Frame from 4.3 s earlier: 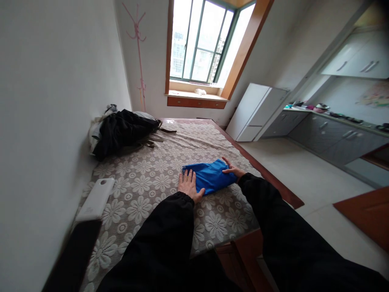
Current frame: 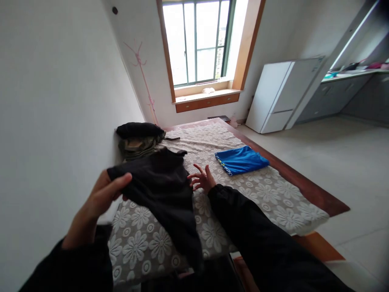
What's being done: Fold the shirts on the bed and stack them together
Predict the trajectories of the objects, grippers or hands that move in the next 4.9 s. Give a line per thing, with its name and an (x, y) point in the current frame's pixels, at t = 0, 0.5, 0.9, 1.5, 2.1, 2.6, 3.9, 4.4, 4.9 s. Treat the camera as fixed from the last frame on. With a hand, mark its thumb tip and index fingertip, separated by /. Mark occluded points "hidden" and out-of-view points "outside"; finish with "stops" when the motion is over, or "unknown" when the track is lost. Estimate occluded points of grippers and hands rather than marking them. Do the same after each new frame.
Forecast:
black T-shirt with patterned band and pocket: hidden (164, 216) (170, 221) (157, 216) (148, 261) outside (186, 214) (191, 214) (188, 216)
right hand: (202, 167)/(191, 166) (189, 183)/(188, 173) (191, 176)/(184, 171) (193, 155)/(194, 146) (307, 126)/(295, 121) (357, 26)/(317, 43) (237, 184)/(240, 184) (246, 160)/(247, 158) (244, 161)/(246, 157)

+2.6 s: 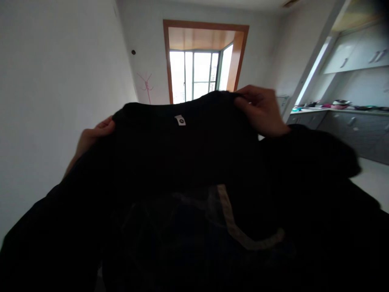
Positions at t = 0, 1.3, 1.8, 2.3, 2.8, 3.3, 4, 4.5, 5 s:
left hand: (116, 123)/(123, 123) (138, 197)/(137, 198) unknown
right hand: (233, 100)/(230, 102) (224, 183)/(225, 183) (231, 165)/(231, 164) (229, 166)/(231, 163) (217, 169)/(217, 164) (208, 165)/(208, 165) (198, 166)/(198, 164) (197, 163)/(197, 162) (191, 163)/(192, 163)

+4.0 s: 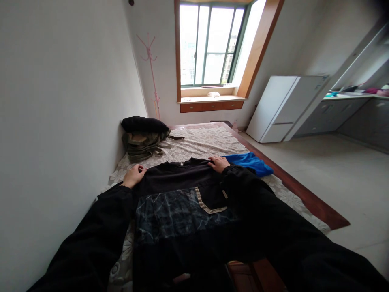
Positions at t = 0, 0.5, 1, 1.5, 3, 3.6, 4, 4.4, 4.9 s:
black T-shirt with patterned band and pocket: (185, 214) (185, 213) (184, 213) (186, 211) (192, 220) (192, 220) (190, 208) (189, 196) (181, 195)
left hand: (145, 170)/(143, 171) (152, 165)/(152, 165) (160, 162)/(159, 160) (179, 195)/(176, 183) unknown
right hand: (209, 163)/(209, 160) (208, 159)/(207, 157) (200, 158)/(201, 158) (196, 190)/(195, 178) (264, 286)/(260, 279) (275, 209)/(275, 211) unknown

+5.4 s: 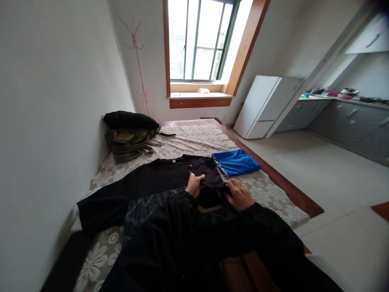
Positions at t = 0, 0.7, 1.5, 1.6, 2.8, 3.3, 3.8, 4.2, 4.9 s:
black T-shirt with patterned band and pocket: (177, 201) (177, 202) (175, 199) (176, 198) (176, 212) (176, 212) (178, 217) stops
left hand: (206, 175)/(194, 165) (201, 179)/(199, 163) (215, 194)/(224, 188) (215, 194)/(224, 188) (207, 203)/(218, 199) (105, 250)/(108, 237) (108, 239)/(109, 221) (105, 239)/(109, 225) (99, 239)/(100, 227)
right hand: (227, 192)/(222, 184) (229, 192)/(219, 183) (214, 161)/(209, 158) (212, 161)/(208, 158) (205, 170)/(202, 164) (200, 176)/(195, 173) (200, 165)/(199, 165) (203, 161)/(203, 163) (201, 178)/(203, 168)

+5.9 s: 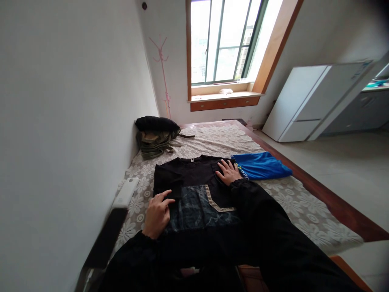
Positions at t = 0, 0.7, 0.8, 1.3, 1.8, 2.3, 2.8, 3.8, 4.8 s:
black T-shirt with patterned band and pocket: (196, 209) (198, 202) (198, 202) (197, 202) (197, 203) (195, 203) (187, 212) (197, 196) (197, 194)
left hand: (167, 208)/(176, 202) (156, 208)/(161, 204) (156, 207)/(161, 204) (152, 210)/(160, 205) (149, 210)/(156, 205) (156, 208)/(160, 207) (155, 192)/(158, 190) (155, 170)/(157, 169) (153, 170)/(154, 170)
right hand: (217, 171)/(218, 163) (155, 178)/(160, 172) (154, 176)/(158, 172) (154, 173)/(157, 171) (164, 175)/(168, 173) (163, 171)/(166, 171) (169, 190)/(168, 183) (174, 201)/(171, 201) (174, 200)/(174, 200)

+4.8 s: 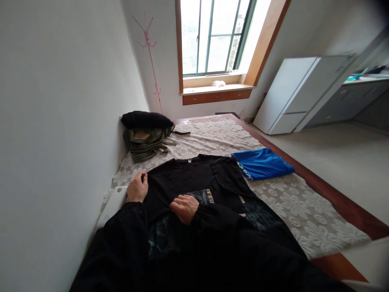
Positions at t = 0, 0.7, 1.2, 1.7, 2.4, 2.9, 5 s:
black T-shirt with patterned band and pocket: (201, 206) (199, 212) (199, 212) (199, 212) (191, 227) (200, 230) (201, 227)
left hand: (145, 176)/(146, 176) (156, 183)/(157, 176) (163, 200)/(158, 184) (146, 223)/(150, 219) (143, 226)/(149, 221) (143, 227)/(151, 217) unknown
right hand: (172, 211)/(173, 211) (170, 222)/(161, 214) (175, 200)/(173, 192) (171, 198)/(170, 186) (166, 177)/(169, 174) (171, 210)/(168, 209) outside/(282, 286)

